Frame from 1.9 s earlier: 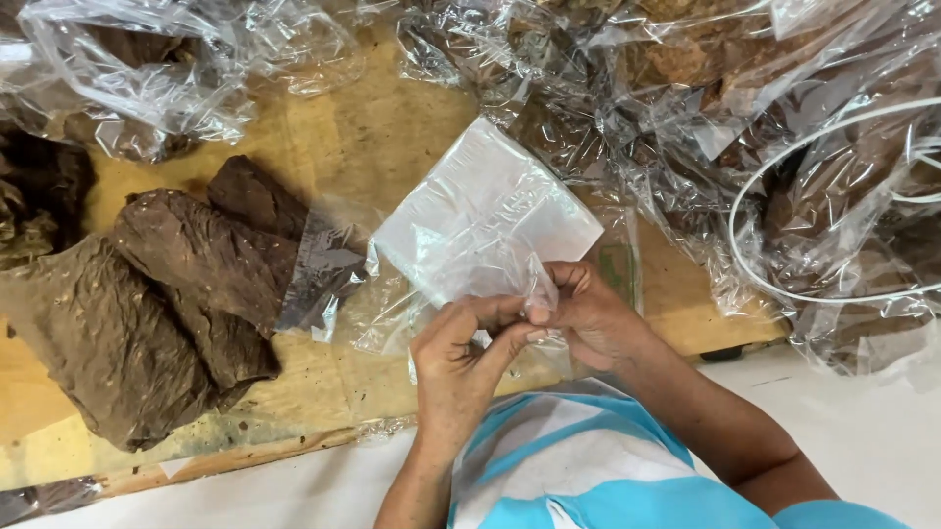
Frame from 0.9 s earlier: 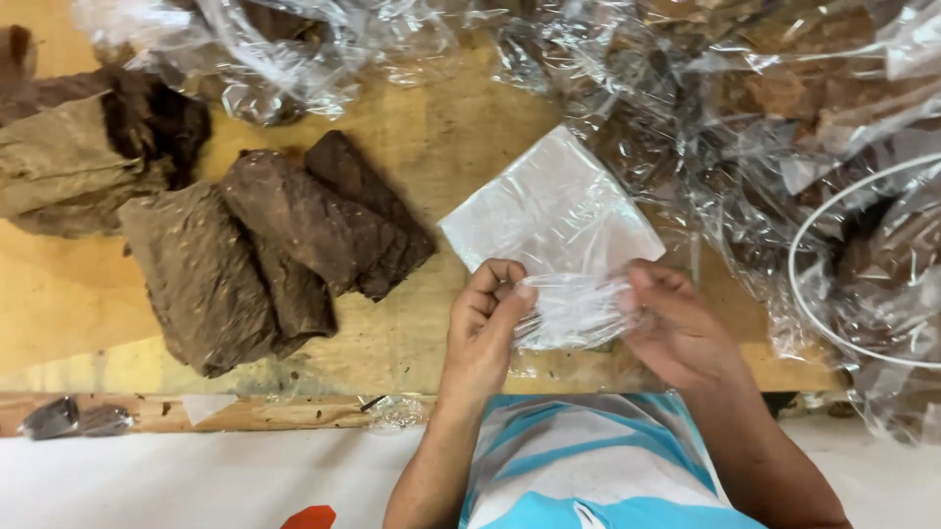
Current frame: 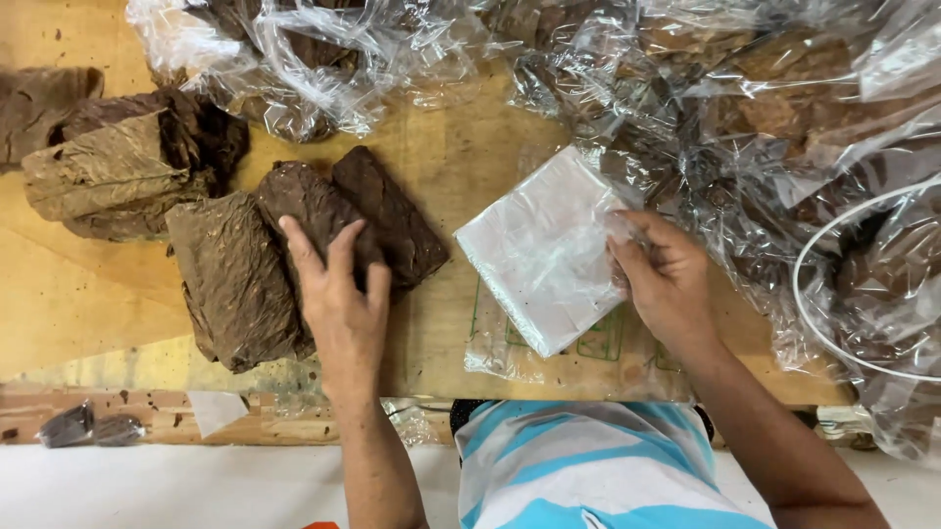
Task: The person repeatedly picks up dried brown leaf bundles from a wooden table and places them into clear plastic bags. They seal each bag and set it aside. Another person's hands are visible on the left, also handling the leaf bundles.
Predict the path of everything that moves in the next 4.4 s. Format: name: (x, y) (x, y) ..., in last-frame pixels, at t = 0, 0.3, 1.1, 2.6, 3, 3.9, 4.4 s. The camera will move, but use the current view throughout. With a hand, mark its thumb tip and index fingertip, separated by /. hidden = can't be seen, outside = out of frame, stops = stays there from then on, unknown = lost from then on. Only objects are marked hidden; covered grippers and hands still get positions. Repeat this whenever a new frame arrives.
large speckled brown leaf bundle: (316, 225) (344, 275) (459, 278) (504, 234) (494, 233) (477, 240) (470, 228)
clear plastic bag: (581, 257) (539, 222) (515, 159) (475, 157) (487, 186) (481, 170) (466, 169)
left hand: (370, 265)/(359, 224) (304, 360)/(310, 330) (400, 294)/(407, 271) (538, 309)/(519, 249) (521, 286)/(494, 251) (470, 283)/(479, 272) (495, 295)/(438, 238)
right hand: (615, 238)/(605, 219) (557, 187)/(549, 180) (522, 228)/(513, 200) (518, 251)/(515, 245) (483, 312)/(478, 310) (501, 250)/(498, 246) (488, 325)/(491, 259)

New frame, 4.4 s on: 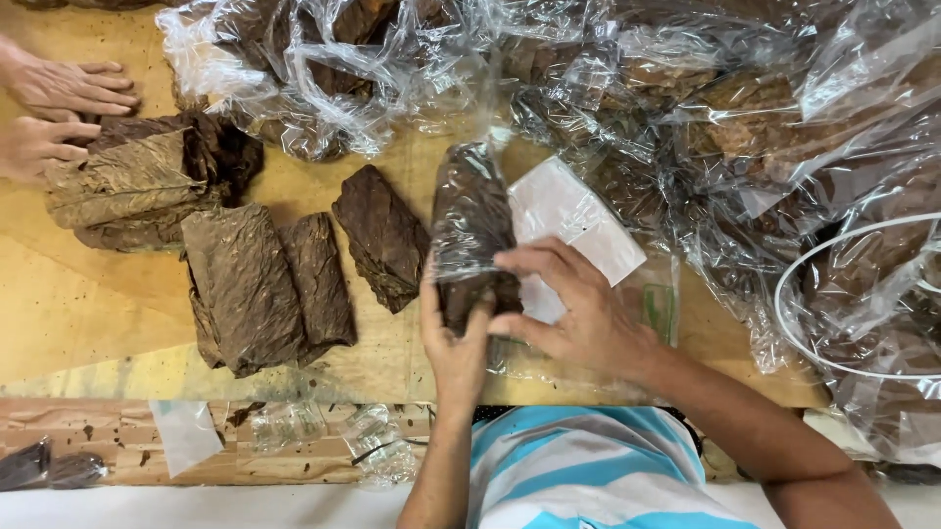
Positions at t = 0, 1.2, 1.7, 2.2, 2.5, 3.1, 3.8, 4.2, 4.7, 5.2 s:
large speckled brown leaf bundle: (473, 238) (477, 233) (485, 234) (489, 225) (454, 217) (428, 212) outside outside hidden hidden
clear plastic bag: (472, 184) (474, 211) (482, 234) (480, 244) (456, 217) (434, 251) outside (430, 26) hidden hidden
left hand: (496, 301)/(443, 248) (470, 301)/(446, 267) (472, 300)/(428, 253) (469, 269)/(453, 227) (440, 271)/(416, 242) (398, 266)/(427, 241) outside (431, 34)/outside (528, 296)/(517, 260) (564, 301)/(543, 298)
right hand: (490, 324)/(494, 262) (481, 305)/(472, 295) (458, 361)/(453, 363) (466, 373)/(461, 363) (475, 337)/(487, 294) (500, 402)/(484, 400) (578, 366)/(575, 349) (594, 303)/(607, 256) (591, 296)/(599, 262) (578, 315)/(594, 266)

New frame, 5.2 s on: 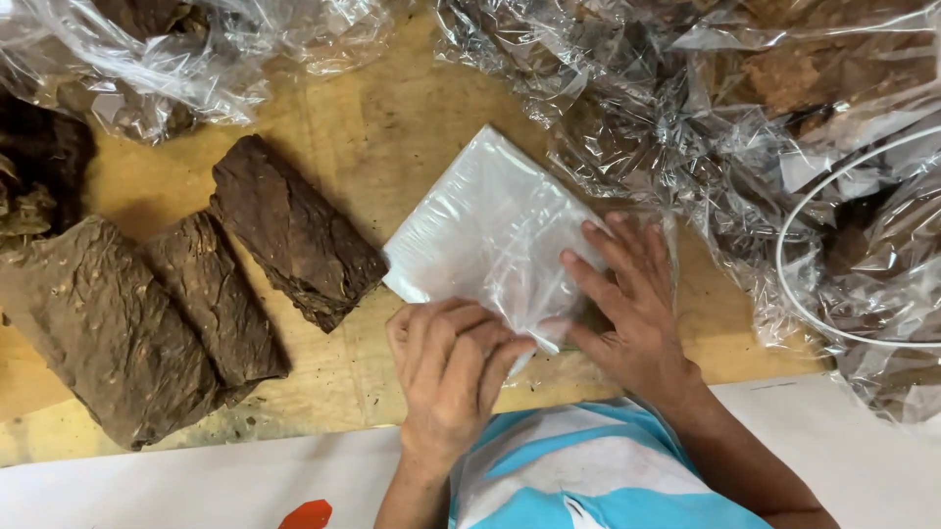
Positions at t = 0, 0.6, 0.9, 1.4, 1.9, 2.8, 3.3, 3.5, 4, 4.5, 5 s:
clear plastic bag: (500, 250) (716, 102) (764, 125) (697, 202) (480, 248) (203, 346) (272, 436) (334, 452) (298, 327) (375, 270) (370, 323)
clear plastic bag: hidden (726, 94) (777, 102) (844, 87) (659, 137) (601, 210) (570, 205) stops
left hand: (530, 336)/(503, 330) (558, 341)/(537, 289) (556, 354)/(525, 286) (498, 275)/(528, 256) (390, 298)/(360, 294) outside/(71, 363) outside/(153, 527) outside/(73, 522) (57, 433)/(56, 404) (61, 304)/(126, 309) (601, 311)/(569, 200)
right hand: (550, 316)/(567, 258) (856, 110)/(787, 141) outside outside (707, 232)/(735, 206) (579, 264)/(565, 256) (440, 388)/(366, 293) (356, 398)/(330, 373) (544, 237)/(539, 225) (609, 208)/(594, 196) (562, 283)/(555, 277)

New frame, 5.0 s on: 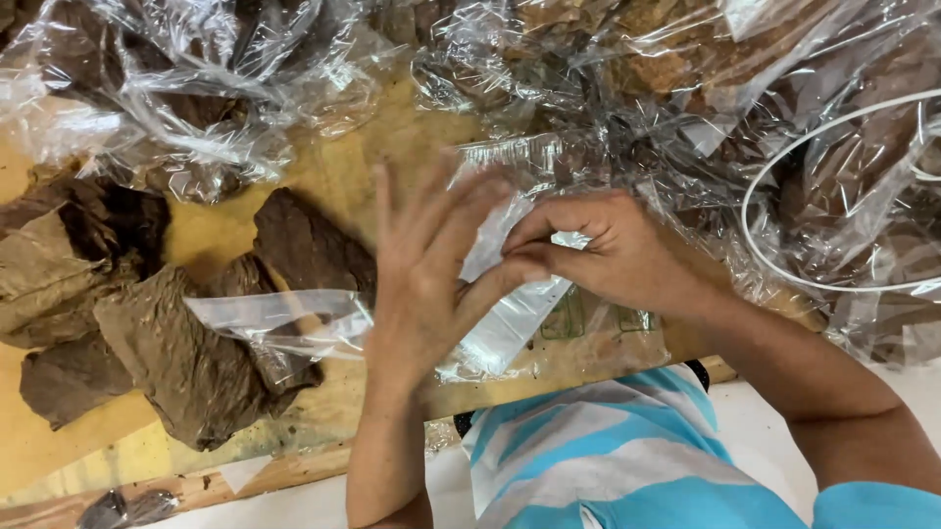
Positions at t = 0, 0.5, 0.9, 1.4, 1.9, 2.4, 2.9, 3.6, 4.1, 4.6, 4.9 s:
dark brown folded leaf bundle: (315, 260) (315, 260) (315, 260) (315, 260) (315, 260) (315, 260) (315, 260) (319, 263) (334, 248) (283, 289) (382, 321)
clear plastic bag: (360, 301) (365, 296) (399, 291) (400, 281) (392, 299) (426, 301) (469, 269) (505, 185) (487, 202) (471, 195) (422, 187)
left hand: (539, 270)/(494, 186) (471, 222)/(461, 232) (484, 231)/(470, 247) (492, 329)/(453, 302) (467, 327)/(457, 311) (404, 319)/(416, 314) (476, 315)/(483, 305) (312, 248)/(272, 275) (343, 254)/(297, 268) (308, 298)/(248, 263) (377, 323)/(329, 275)
right hand: (514, 259)/(509, 255) (505, 275)/(498, 268) (484, 272)/(495, 283) (489, 290)/(517, 278) (488, 308)/(476, 303) (506, 289)/(513, 283) (510, 245)/(509, 227) (522, 198)/(548, 211) (495, 230)/(492, 188) (446, 241)/(443, 225) (412, 213)/(413, 212)

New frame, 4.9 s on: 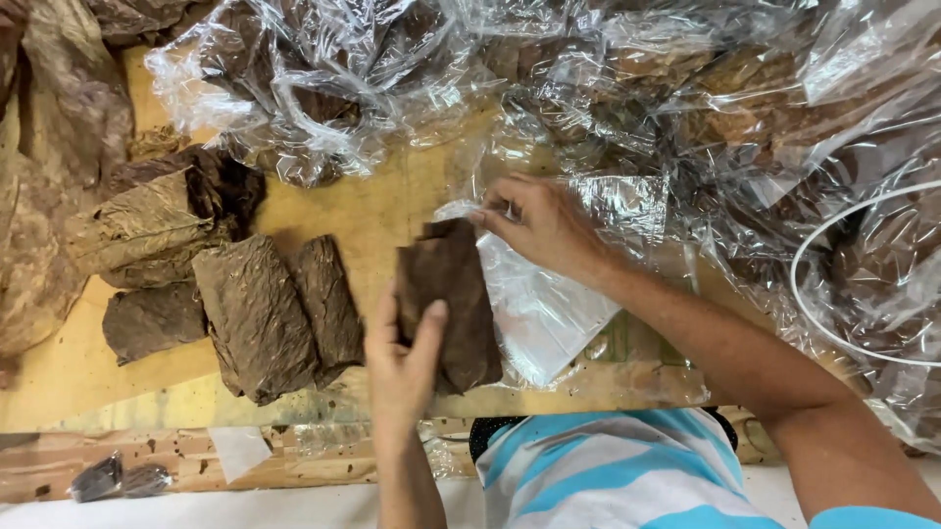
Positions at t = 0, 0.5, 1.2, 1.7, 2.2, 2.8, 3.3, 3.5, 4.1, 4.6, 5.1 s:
dark brown folded leaf bundle: (448, 306) (476, 289) (473, 281) (488, 281) (492, 275) (473, 256) (485, 253) (490, 260) (439, 257) (431, 259) (418, 266)
clear plastic bag: (500, 198) (492, 188) (502, 213) (503, 224) (492, 240) (456, 231) (463, 200) (473, 210) (422, 237) (432, 242) (404, 248)
left hand: (447, 305)/(411, 256) (474, 287)/(464, 257) (444, 287)/(449, 264) (471, 311)/(464, 276) (473, 350)/(458, 289) (508, 322)/(443, 284) (506, 340)/(476, 295) (496, 322)/(447, 279) (476, 310)/(392, 298) (418, 311)/(409, 263) (464, 310)/(388, 282)
right hand: (486, 219)/(487, 219) (478, 254)/(460, 249) (507, 320)/(494, 307) (514, 340)/(502, 330) (526, 353)/(502, 344) (524, 363)/(521, 305) (489, 355)/(476, 351) (492, 377)/(482, 374) (507, 398)/(489, 358) (487, 350)/(495, 346) (466, 437)/(469, 348)

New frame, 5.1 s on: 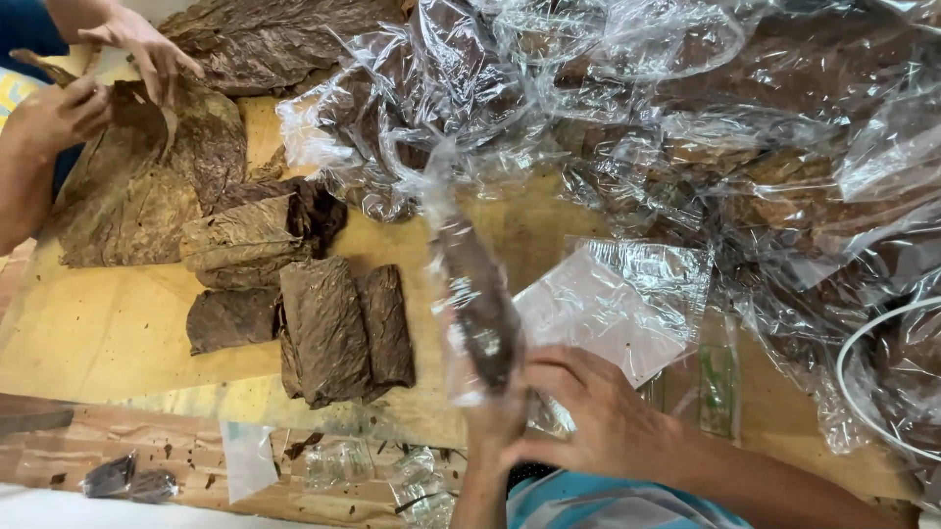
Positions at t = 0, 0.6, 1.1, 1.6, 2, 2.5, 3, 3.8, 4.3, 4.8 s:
dark brown folded leaf bundle: (478, 301) (495, 284) (437, 292) (455, 308) (464, 312) (501, 83) hidden hidden hidden hidden
clear plastic bag: (472, 282) (499, 318) (436, 324) (456, 350) (462, 346) (504, 138) hidden hidden hidden hidden
clear plastic bag: (638, 300) (638, 300) (638, 300) (638, 300) (638, 300) (638, 300) (638, 300) (630, 323) (589, 287) (513, 295)
left hand: (515, 345)/(452, 310) (502, 332)/(517, 285) (460, 335)/(398, 282) (470, 352)/(441, 324) (474, 361)/(425, 305) (528, 388)/(494, 347) (475, 362)/(485, 351) (557, 359)/(541, 325) (539, 327)/(528, 305) (412, 298)/(418, 283)
right hand: (505, 462)/(519, 378) (495, 463)/(519, 453) (508, 476)/(518, 390) (496, 468)/(515, 465) (555, 388)/(507, 342) (503, 105)/(573, 54) (557, 168)/(556, 149) (660, 342)/(652, 321) (624, 241)/(627, 240) (642, 215)/(634, 227)

